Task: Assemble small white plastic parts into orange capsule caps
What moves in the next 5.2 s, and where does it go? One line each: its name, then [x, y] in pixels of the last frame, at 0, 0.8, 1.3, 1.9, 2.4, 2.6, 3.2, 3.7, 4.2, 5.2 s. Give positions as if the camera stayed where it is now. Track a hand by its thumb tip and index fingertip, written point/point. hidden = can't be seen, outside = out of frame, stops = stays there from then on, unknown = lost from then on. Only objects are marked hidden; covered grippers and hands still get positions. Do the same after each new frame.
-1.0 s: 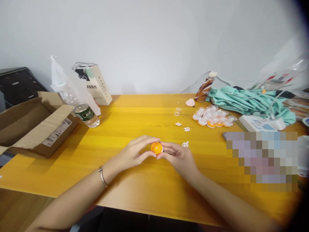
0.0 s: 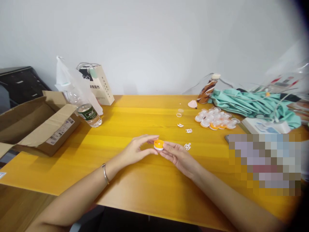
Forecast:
orange capsule cap: [158, 143] [160, 145] [156, 151] [147, 139] [143, 147] hidden hidden hidden hidden hidden
round white plastic part: [159, 148] [160, 150] [160, 154] [158, 147] [157, 148] [158, 148] [157, 148] [158, 147] [158, 146] [157, 154]
left hand: [157, 153]/[160, 137] [156, 148]/[157, 149] [154, 154]/[161, 146] [146, 144]/[152, 135] [150, 150]/[152, 143] [155, 151]/[157, 148] [155, 150]/[154, 149] [153, 152]/[155, 149] [154, 151]/[159, 146] [154, 157]/[157, 155]
right hand: [163, 145]/[157, 143] [160, 152]/[157, 143] [157, 157]/[154, 147] [159, 154]/[158, 142] [159, 153]/[157, 143] [158, 152]/[157, 143] [157, 154]/[155, 144] [158, 153]/[157, 142] [159, 151]/[158, 141] [156, 160]/[151, 147]

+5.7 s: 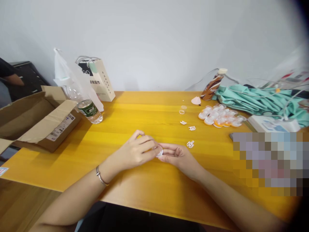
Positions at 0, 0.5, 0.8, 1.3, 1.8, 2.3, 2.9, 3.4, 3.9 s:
orange capsule cap: hidden hidden hidden hidden [145, 148] [153, 143] [156, 147] [158, 150] [158, 150]
round white plastic part: [160, 152] [160, 151] [161, 150] [161, 151] [160, 147] [162, 146] [161, 150] [162, 151] [162, 152]
left hand: [155, 152]/[159, 151] [156, 154]/[157, 156] [158, 155]/[157, 157] [156, 157]/[161, 155] [147, 154]/[149, 148] [151, 148]/[155, 139] [154, 150]/[160, 143] [157, 155]/[167, 150] [158, 154]/[167, 145]

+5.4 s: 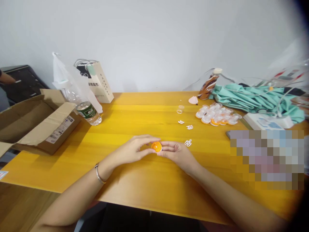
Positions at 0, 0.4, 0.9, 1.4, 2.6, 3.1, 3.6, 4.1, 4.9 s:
orange capsule cap: [156, 147] [157, 148] [157, 146] [157, 148] [157, 147] [156, 149] [156, 148] [142, 147] [144, 148]
left hand: [156, 152]/[162, 141] [156, 151]/[163, 143] [157, 150]/[161, 143] [156, 152]/[164, 146] [156, 152]/[162, 144] [155, 152]/[160, 147] [156, 153]/[161, 144] [144, 149]/[145, 146] [155, 147]/[158, 142]
right hand: [158, 153]/[155, 145] [159, 154]/[155, 144] [159, 153]/[156, 143] [159, 154]/[155, 144] [158, 154]/[156, 143] [158, 154]/[156, 145] [157, 154]/[156, 145] [160, 152]/[157, 141] [163, 150]/[160, 139]

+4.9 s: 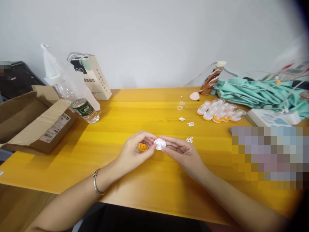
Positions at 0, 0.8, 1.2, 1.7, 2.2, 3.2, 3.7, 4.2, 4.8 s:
round white plastic part: [160, 144] [159, 144] [159, 142] [160, 138] [159, 145] [159, 155] [161, 157] [161, 155] [160, 148]
left hand: [155, 146]/[157, 141] [160, 143]/[157, 140] [157, 141]/[155, 138] [157, 141]/[153, 135] [155, 145]/[164, 143] [154, 152]/[157, 152] [155, 154]/[158, 154] [154, 157]/[156, 155] [149, 145]/[159, 137]
right hand: [163, 149]/[159, 138] [162, 147]/[158, 137] [159, 150]/[161, 133] [164, 141]/[159, 131] [162, 147]/[156, 139] [158, 158]/[156, 156] [160, 160]/[165, 161] [160, 159]/[157, 155] [162, 154]/[157, 143]

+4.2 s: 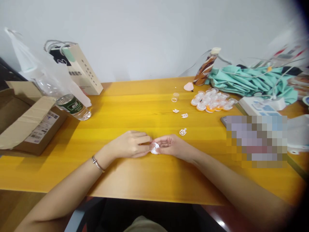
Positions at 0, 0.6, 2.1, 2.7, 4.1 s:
orange capsule cap: hidden [139, 143] [149, 130] [152, 132] [149, 137]
round white plastic part: [155, 148] [154, 141] [156, 132] [157, 134] [150, 142]
left hand: [148, 150]/[150, 148] [143, 139]/[152, 131] [148, 135]/[153, 125] [150, 138]/[154, 128] [151, 142]/[155, 134]
right hand: [154, 152]/[151, 148] [156, 147]/[151, 136] [156, 137]/[157, 130] [156, 139]/[157, 133] [153, 144]/[155, 134]

